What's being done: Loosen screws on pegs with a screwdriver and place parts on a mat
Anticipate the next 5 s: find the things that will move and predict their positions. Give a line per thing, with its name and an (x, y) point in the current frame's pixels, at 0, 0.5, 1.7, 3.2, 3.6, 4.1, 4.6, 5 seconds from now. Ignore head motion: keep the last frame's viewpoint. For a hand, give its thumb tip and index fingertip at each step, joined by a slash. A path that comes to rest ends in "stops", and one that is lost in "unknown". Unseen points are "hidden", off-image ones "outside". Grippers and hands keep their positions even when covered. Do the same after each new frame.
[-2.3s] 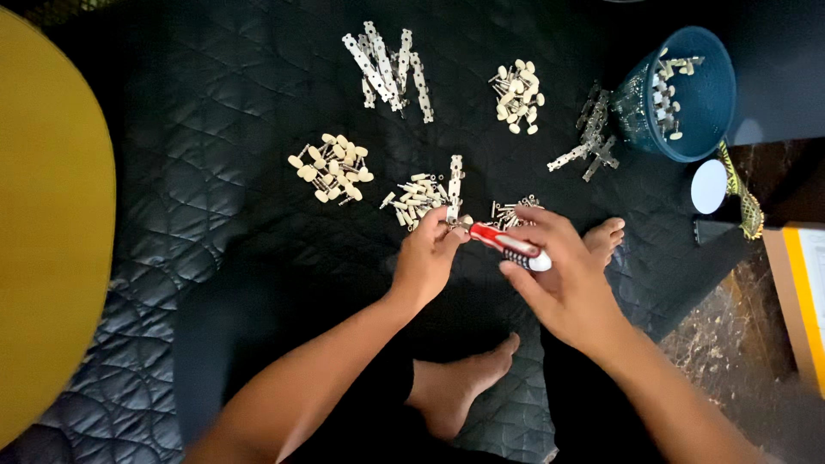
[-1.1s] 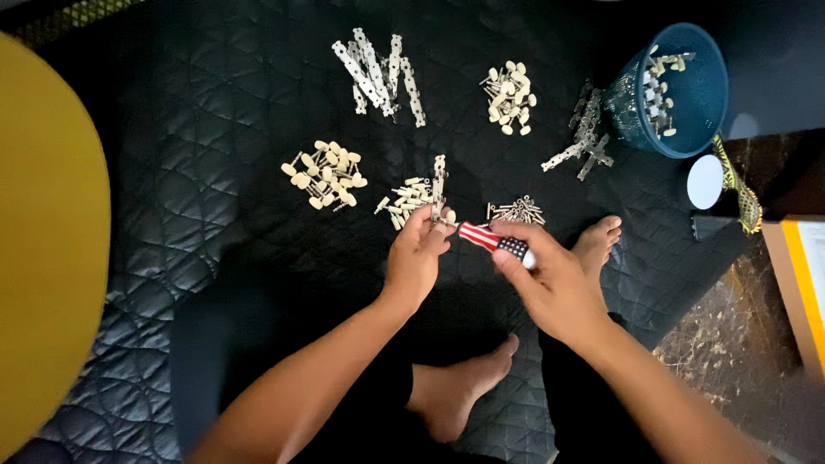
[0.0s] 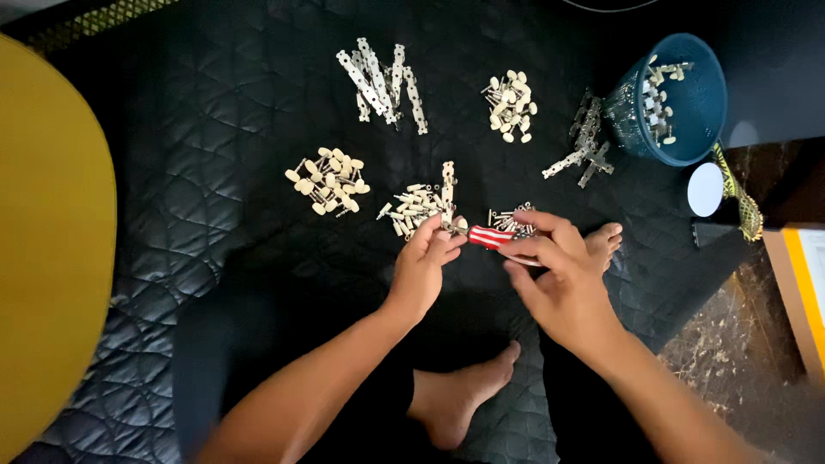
silver perforated tuner plate: (447, 198) (440, 197) (439, 203) (430, 207) (425, 203) (437, 200) (433, 198) (428, 195)
cream-headed tuning peg: (460, 224) (454, 220) (452, 209) (447, 222) (445, 219) (447, 220) (444, 216) (441, 215)
right hand: (510, 266)/(499, 250) (498, 266)/(494, 252) (503, 275)/(505, 240) (495, 251)/(486, 229) (494, 258)/(492, 241) (507, 235)/(499, 215) (502, 244)/(495, 216) (498, 252)/(496, 225)

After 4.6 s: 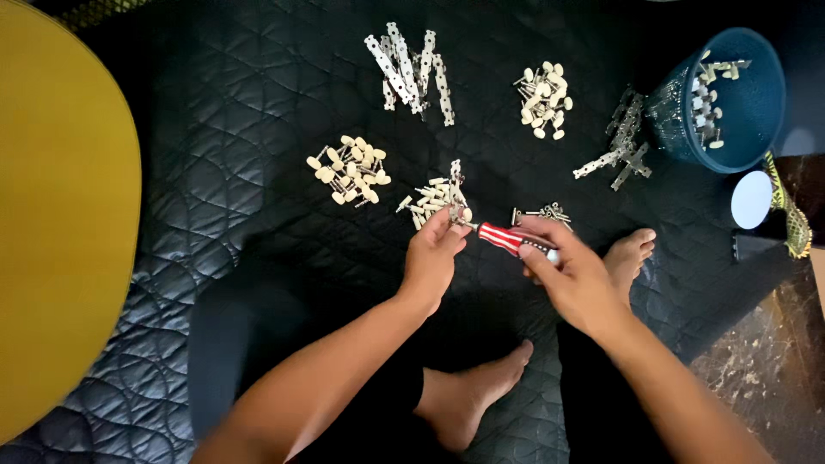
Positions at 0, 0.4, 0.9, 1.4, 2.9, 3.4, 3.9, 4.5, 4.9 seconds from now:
stars-and-stripes screwdriver: (508, 240) (506, 237) (516, 224) (511, 245) (511, 238) (511, 235) (509, 239) (504, 243) (510, 239)
silver perforated tuner plate: (455, 195) (450, 191) (457, 191) (460, 193) (452, 194) (436, 198) (428, 211) (430, 207) (426, 204)
cream-headed tuning peg: (465, 214) (463, 213) (473, 215) (474, 218) (463, 214) (456, 220) (451, 244) (452, 236) (451, 235)
left hand: (458, 228)/(453, 206) (458, 227)/(448, 207) (462, 229)/(448, 209) (464, 230)/(455, 209) (450, 227)/(445, 208) (447, 232)/(441, 213) (452, 233)/(446, 231) (448, 227)/(444, 218) (442, 222)/(443, 217)
right hand: (525, 247)/(520, 218) (521, 256)/(520, 227) (522, 240)/(543, 206) (522, 248)/(532, 205) (518, 252)/(518, 226) (520, 245)/(519, 226) (518, 248)/(517, 228) (515, 250)/(510, 233) (520, 247)/(518, 228)

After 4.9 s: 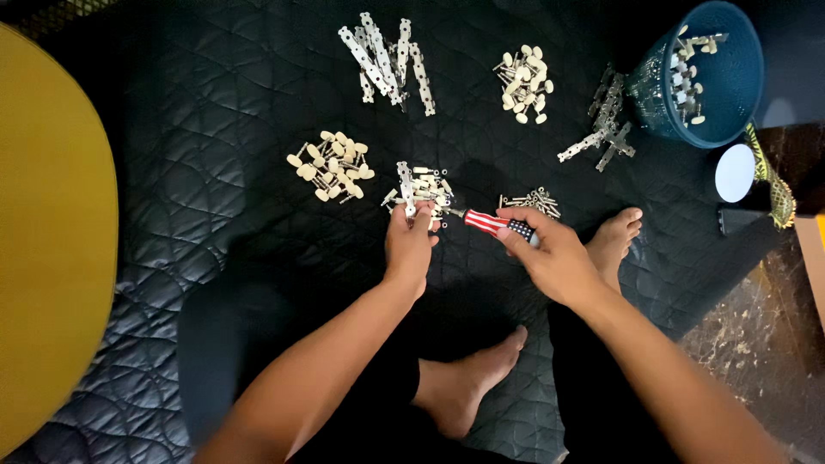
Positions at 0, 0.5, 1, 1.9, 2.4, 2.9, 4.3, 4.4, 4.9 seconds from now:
stars-and-stripes screwdriver: (491, 224) (493, 219) (491, 218) (470, 244) (464, 218) (387, 157) (547, 199) (552, 198) (604, 202)
silver perforated tuner plate: (407, 195) (408, 194) (412, 193) (462, 210) (429, 208) hidden (404, 96) hidden hidden
cream-headed tuning peg: (434, 224) (431, 220) (432, 219) (463, 256) hidden hidden hidden hidden hidden
left hand: (424, 212)/(425, 207) (422, 208)/(426, 204) (424, 210)/(430, 204) (469, 233)/(478, 230) (431, 219)/(444, 226) (432, 207)/(454, 204) (412, 97)/(412, 104) (408, 98)/(393, 97) (603, 351)/(625, 332)
right hand: (502, 232)/(499, 213) (507, 223)/(501, 207) (504, 223)/(500, 205) (473, 262)/(480, 231) (459, 240)/(473, 211) (386, 180)/(396, 157) (532, 217)/(548, 206) (542, 217)/(558, 206) (596, 215)/(613, 203)

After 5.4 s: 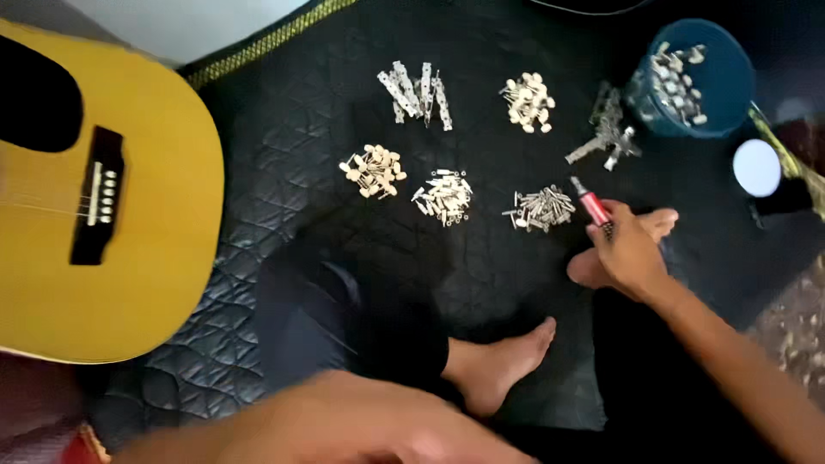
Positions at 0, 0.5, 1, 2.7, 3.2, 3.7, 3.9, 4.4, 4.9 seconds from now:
stars-and-stripes screwdriver: (593, 206) (559, 248) (515, 302) (649, 193) stops
gold tuner strip with white knobs: hidden hidden hidden hidden (712, 59) (767, 40) (747, 59) (648, 193) (613, 243)
left hand: (389, 454)/(470, 422) (401, 406)/(411, 383) (529, 355)/(496, 350) unknown
right hand: (593, 233)/(606, 208) (568, 284)/(568, 244) (536, 343)/(528, 295) (677, 70)/(699, 49) (715, 68)/(721, 66) (747, 57)/(770, 52) (763, 68)/(759, 77) (661, 213)/(661, 202) (622, 264)/(626, 250)

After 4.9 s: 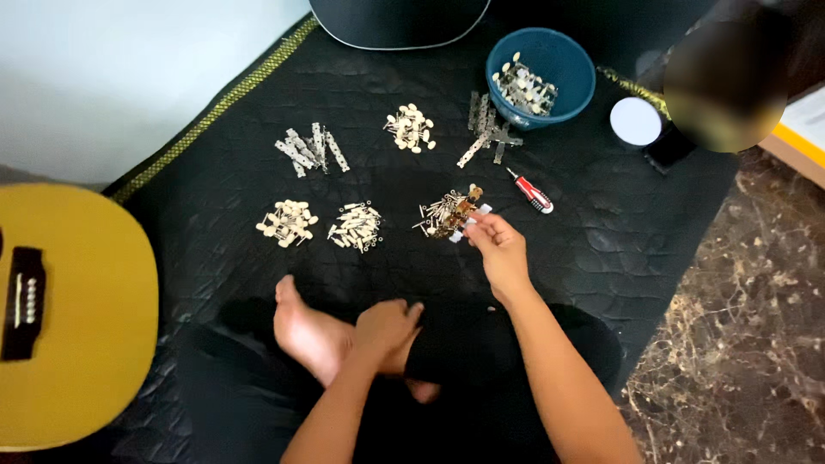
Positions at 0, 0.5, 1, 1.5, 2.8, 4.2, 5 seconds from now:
stars-and-stripes screwdriver: (531, 192) (531, 192) (531, 192) (531, 192) (513, 170) (431, 199) (426, 205)
gold tuner strip with white knobs: (459, 213) (491, 220) (504, 240) (416, 240) (367, 202) (376, 194) (377, 194)
left hand: (422, 305)/(406, 317) (412, 320)/(398, 333) (439, 343)/(417, 352) (410, 293)/(382, 242) (364, 208)/(388, 194) (370, 190)/(380, 181) (369, 193)/(376, 181)
right hand: (470, 227)/(470, 216) (495, 230)/(499, 221) (517, 251)/(518, 237) (426, 249)/(425, 241) (513, 181)/(525, 176) (431, 207)/(439, 196) (428, 209)/(433, 198)

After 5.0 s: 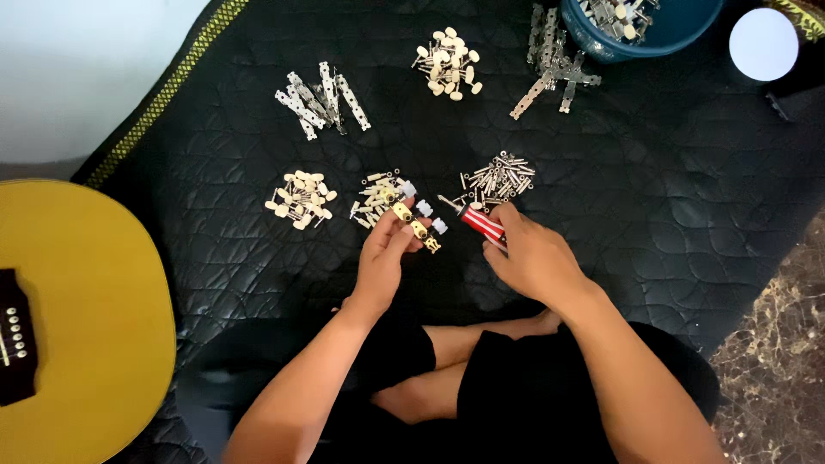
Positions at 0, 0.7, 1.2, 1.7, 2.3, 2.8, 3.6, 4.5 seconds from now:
stars-and-stripes screwdriver: (482, 224) (592, 162) (607, 185) (607, 185) (607, 185) (607, 185) (607, 185) hidden
gold tuner strip with white knobs: (416, 224) (428, 238) (442, 270) (437, 281) (441, 275) (443, 278) (444, 278) hidden
silver tuner strip with cream knobs: hidden hidden outside outside outside outside (752, 182) (624, 169)
left hand: (407, 227)/(412, 203) (431, 243)/(435, 219) (437, 275)/(440, 279) (431, 292)/(436, 286) (437, 281)/(441, 282) (437, 283)/(443, 286) (445, 286)/(443, 281) (633, 107)/(629, 138)
right hand: (490, 248)/(494, 224) (579, 183)/(604, 176) (622, 5)/outside outside outside (720, 19)/(735, 3) (716, 206)/(738, 211) (628, 178)/(643, 170)

